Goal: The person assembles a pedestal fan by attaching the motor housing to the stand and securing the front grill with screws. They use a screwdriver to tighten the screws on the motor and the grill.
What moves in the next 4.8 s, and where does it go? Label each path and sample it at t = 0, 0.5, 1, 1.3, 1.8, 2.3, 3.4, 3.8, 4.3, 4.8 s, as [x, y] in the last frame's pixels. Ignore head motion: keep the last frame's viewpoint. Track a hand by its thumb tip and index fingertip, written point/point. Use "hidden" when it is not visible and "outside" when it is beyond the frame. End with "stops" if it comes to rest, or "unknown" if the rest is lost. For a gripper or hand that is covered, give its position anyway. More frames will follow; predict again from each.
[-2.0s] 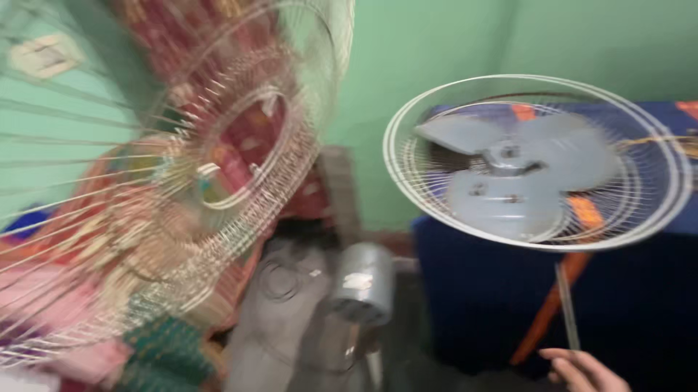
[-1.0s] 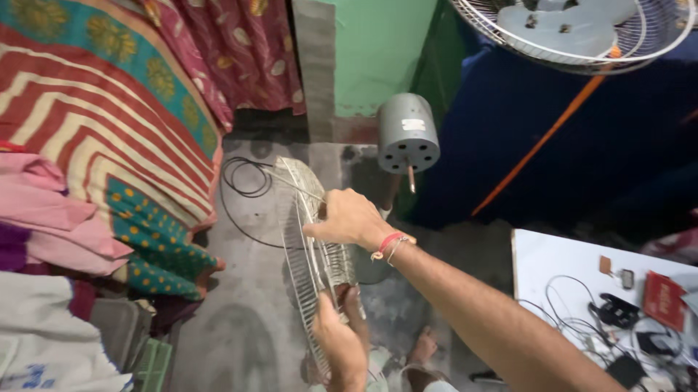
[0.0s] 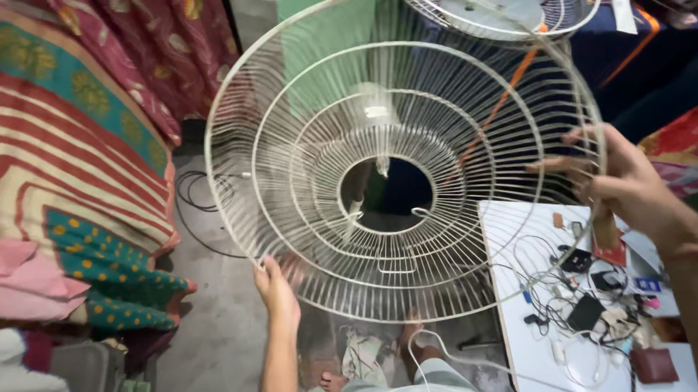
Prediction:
cream wire rear fan grill with centre hole: [395, 169] [390, 176] [392, 155] [390, 125] [352, 105] [361, 113] [360, 138] stops
long screwdriver with wooden handle: [589, 142] [501, 72] [443, 68] [447, 68] [439, 94] [465, 140] [381, 171] [384, 167] [379, 167] [377, 169]
left hand: [273, 260]/[277, 255] [319, 242]/[306, 250] [294, 111]/[296, 97] [298, 89]/[301, 76] [281, 88]/[291, 64] [277, 96]/[285, 73] [276, 90]/[280, 78] [273, 97]/[280, 79] [283, 93]/[282, 75] [278, 109]/[290, 78]
right hand: [584, 184]/[571, 138] [493, 105]/[481, 79] [448, 92]/[430, 72] [439, 79]/[431, 56] [439, 82]/[429, 66] [453, 127]/[465, 117] [363, 175]/[382, 153] [363, 175]/[381, 149] [360, 172]/[385, 147] [356, 174]/[387, 144]

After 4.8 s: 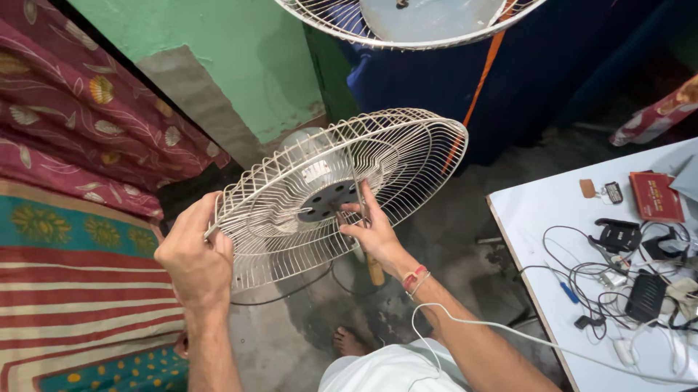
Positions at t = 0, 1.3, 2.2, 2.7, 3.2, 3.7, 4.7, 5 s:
long screwdriver with wooden handle: [364, 215] [362, 225] [363, 223] [361, 227] [365, 221] [364, 219] [385, 223] [431, 229]
left hand: [218, 229]/[214, 192] [222, 240]/[226, 201] [276, 263]/[268, 263] [317, 221]/[347, 211] [300, 221]/[335, 204] [290, 217]/[324, 202] [282, 216]/[333, 201] [275, 216]/[336, 205]
right hand: [343, 232]/[366, 179] [340, 241]/[363, 192] [345, 238]/[366, 185] [342, 235]/[361, 181] [347, 237]/[360, 185] [348, 238]/[361, 184] [364, 243]/[367, 235] [414, 238]/[416, 232]

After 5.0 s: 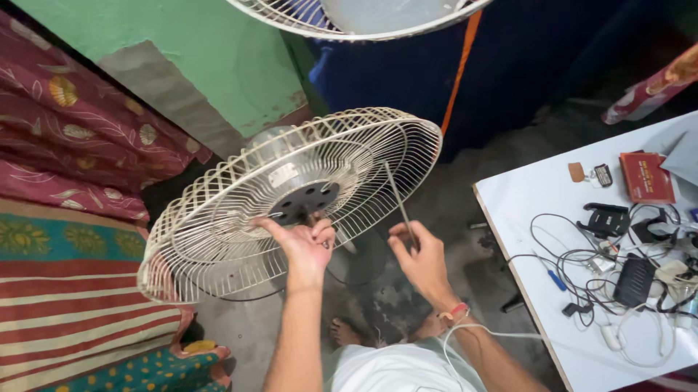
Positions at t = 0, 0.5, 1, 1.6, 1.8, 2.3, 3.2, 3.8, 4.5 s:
cream wire rear fan grill with centre hole: [294, 200] [294, 201] [315, 205] [295, 206] [286, 204] [299, 200] [302, 212] stops
long screwdriver with wooden handle: [409, 229] [437, 140] [411, 122] [395, 109] [384, 98] [390, 97] outside outside outside
left hand: [247, 222]/[312, 207] [260, 220]/[320, 220] [263, 225]/[320, 218] [259, 225]/[316, 224] [257, 224]/[313, 218] [257, 227]/[312, 217] [263, 226]/[317, 218] stops
right hand: [392, 239]/[394, 232] [418, 153]/[436, 108] [411, 119]/[404, 110] [379, 117]/[378, 102] [365, 112]/[370, 97] [369, 127]/[368, 99] [469, 11]/outside outside outside

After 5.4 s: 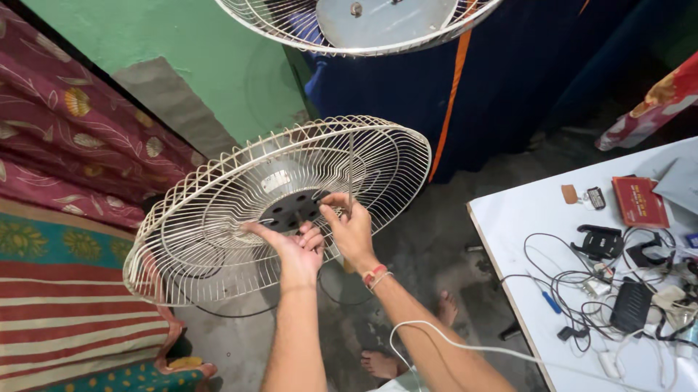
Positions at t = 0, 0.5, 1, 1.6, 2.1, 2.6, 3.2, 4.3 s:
right hand: [324, 209]/[326, 202] [325, 203]/[329, 197] [326, 201]/[329, 195] [331, 197]/[333, 192] [326, 196]/[328, 196] [326, 195]/[330, 194] [329, 192]/[328, 198] [348, 208]/[343, 211]

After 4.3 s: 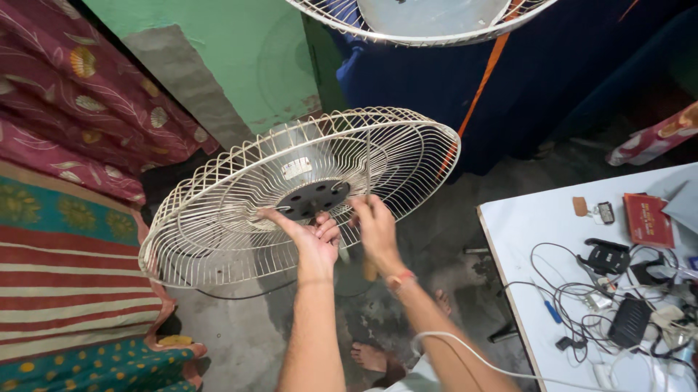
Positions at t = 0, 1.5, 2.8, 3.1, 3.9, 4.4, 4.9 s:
long screwdriver with wooden handle: [369, 205] [400, 282] [397, 282] [397, 282] [396, 282] [396, 285] [392, 290]
small metal screw: [337, 188] [343, 204] [341, 210] stops
left hand: [258, 214]/[316, 219] [259, 218]/[316, 220] [261, 217]/[319, 208] stops
right hand: [359, 204]/[353, 207] [408, 314]/[404, 281] [421, 325]/[401, 288] [419, 329]/[401, 289] [419, 327]/[398, 289] [412, 328]/[397, 290] [399, 319]/[398, 288]

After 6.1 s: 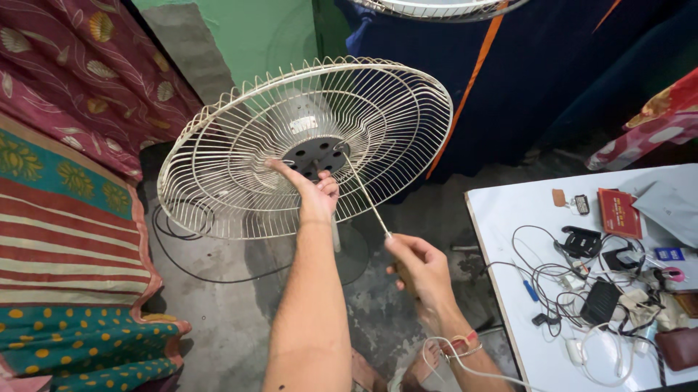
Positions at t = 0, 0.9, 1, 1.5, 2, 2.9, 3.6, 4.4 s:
left hand: [268, 165]/[321, 167] [268, 164]/[321, 164] [267, 165]/[321, 165] [267, 165]/[321, 164] [266, 164]/[320, 163] [267, 165]/[319, 162] [264, 162]/[320, 174] [283, 160]/[311, 174]
right hand: [395, 244]/[390, 243] [388, 248]/[385, 240] [381, 251]/[383, 239] [382, 253]/[384, 241] [388, 250]/[389, 242] [394, 246]/[389, 242] [381, 254]/[388, 241] [387, 251]/[391, 240]

